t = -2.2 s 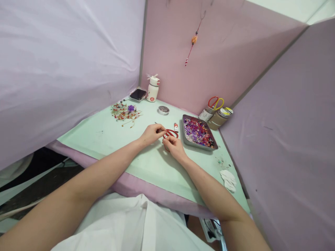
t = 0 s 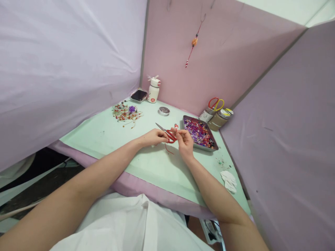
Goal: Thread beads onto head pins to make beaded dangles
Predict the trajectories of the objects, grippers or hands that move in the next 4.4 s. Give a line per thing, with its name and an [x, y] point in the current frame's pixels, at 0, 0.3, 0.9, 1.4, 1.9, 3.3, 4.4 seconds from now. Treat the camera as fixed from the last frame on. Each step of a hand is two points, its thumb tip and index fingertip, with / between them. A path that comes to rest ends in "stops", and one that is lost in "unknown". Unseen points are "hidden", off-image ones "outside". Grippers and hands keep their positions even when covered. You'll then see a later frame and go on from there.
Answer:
left hand: [169, 141]/[169, 143] [170, 140]/[170, 142] [170, 137]/[171, 138] [170, 134]/[169, 135] [170, 135]/[172, 137] [167, 129]/[167, 128] [168, 137]/[169, 138]
right hand: [178, 134]/[177, 133] [179, 134]/[178, 133] [174, 133]/[175, 134] [176, 133]/[175, 131] [173, 132]/[172, 134] [166, 139]/[166, 142] [170, 136]/[170, 138]

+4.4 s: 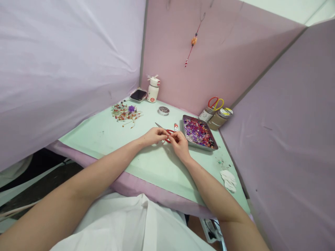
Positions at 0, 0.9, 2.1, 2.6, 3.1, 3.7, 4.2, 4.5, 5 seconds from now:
left hand: [168, 137]/[169, 138] [165, 134]/[167, 135] [164, 133]/[163, 134] [164, 137]/[165, 138] [167, 138]/[168, 140] [167, 136]/[169, 137] [167, 136]/[168, 137] [167, 135]/[167, 136] [169, 138]/[168, 138]

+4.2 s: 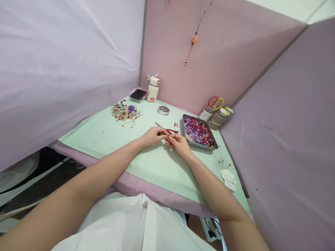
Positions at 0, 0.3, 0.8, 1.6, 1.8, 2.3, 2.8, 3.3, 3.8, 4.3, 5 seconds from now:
thin tan cord with small beads: [168, 140] [168, 139] [169, 138] [165, 137] [164, 138] [163, 139] [159, 139] [159, 139] [160, 138] [165, 136] [166, 139]
left hand: [167, 136]/[168, 137] [167, 135]/[167, 135] [169, 138]/[168, 138] [168, 133]/[167, 133] [168, 133]/[167, 133] [168, 134]/[166, 134] [169, 136]/[167, 138] [167, 134]/[165, 135] [165, 131]/[164, 131] [166, 132]/[165, 132] [167, 134]/[168, 135]
right hand: [168, 136]/[168, 139] [169, 136]/[169, 137] [172, 135]/[171, 136] [169, 137]/[168, 139] [168, 137]/[168, 140] [168, 139]/[166, 136] [160, 140]/[159, 137] [159, 147]/[157, 148] [160, 146]/[159, 148] [165, 139]/[168, 143] [167, 136]/[168, 140]

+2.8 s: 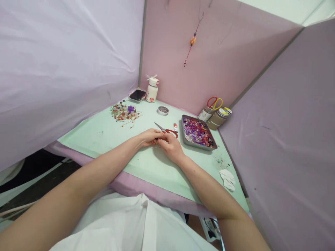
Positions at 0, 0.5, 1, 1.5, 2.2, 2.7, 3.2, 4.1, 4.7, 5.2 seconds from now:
thin tan cord with small beads: [158, 139] [158, 139] [159, 138] [164, 136] [165, 139] stops
left hand: [168, 136]/[166, 138] [166, 134]/[165, 135] [164, 131]/[163, 131] [165, 132]/[165, 133] [166, 135]/[167, 135] [169, 137]/[168, 138] [169, 138]/[169, 139] [169, 140]/[169, 141] [168, 135]/[169, 136] [169, 135]/[168, 136]
right hand: [159, 140]/[158, 137] [158, 147]/[156, 149] [159, 146]/[159, 149] [164, 139]/[167, 144] [166, 136]/[168, 140] [167, 136]/[168, 134] [175, 131]/[175, 133] [175, 134]/[175, 134] [173, 132]/[174, 135] [174, 133]/[173, 132]

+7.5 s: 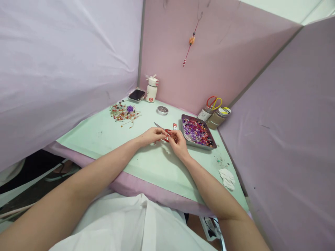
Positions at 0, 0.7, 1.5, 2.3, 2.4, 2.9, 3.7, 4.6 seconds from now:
left hand: [167, 137]/[168, 137] [165, 134]/[166, 135] [166, 136]/[165, 138] [164, 132]/[162, 133] [164, 131]/[162, 133] [164, 135]/[164, 136] [167, 136]/[166, 137] [167, 137]/[167, 137]
right hand: [168, 136]/[169, 134] [171, 135]/[172, 138] [173, 134]/[174, 136] [167, 137]/[170, 137] [167, 137]/[168, 137] [169, 136]/[168, 138] [168, 136]/[167, 139] [166, 137]/[166, 141]

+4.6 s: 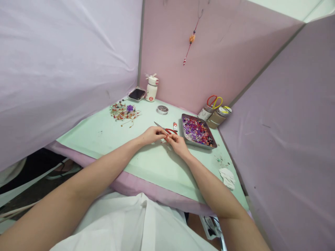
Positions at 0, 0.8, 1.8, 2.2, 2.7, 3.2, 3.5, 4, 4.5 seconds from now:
thin tan cord with small beads: [166, 139] [167, 138] [165, 135] [163, 138] [159, 140] [159, 138] [162, 136] [164, 138] [166, 139]
left hand: [167, 136]/[168, 137] [168, 138]/[167, 139] [167, 133]/[166, 133] [167, 135]/[165, 135] [168, 136]/[166, 137] [164, 131]/[163, 131] [165, 131]/[164, 131] [165, 134]/[166, 134] [166, 135]/[167, 136]
right hand: [166, 137]/[167, 141] [169, 136]/[168, 138] [171, 134]/[171, 136] [167, 138]/[164, 136] [161, 144]/[158, 145] [156, 152]/[154, 152] [163, 138]/[165, 143] [164, 136]/[166, 142] [166, 135]/[168, 140]

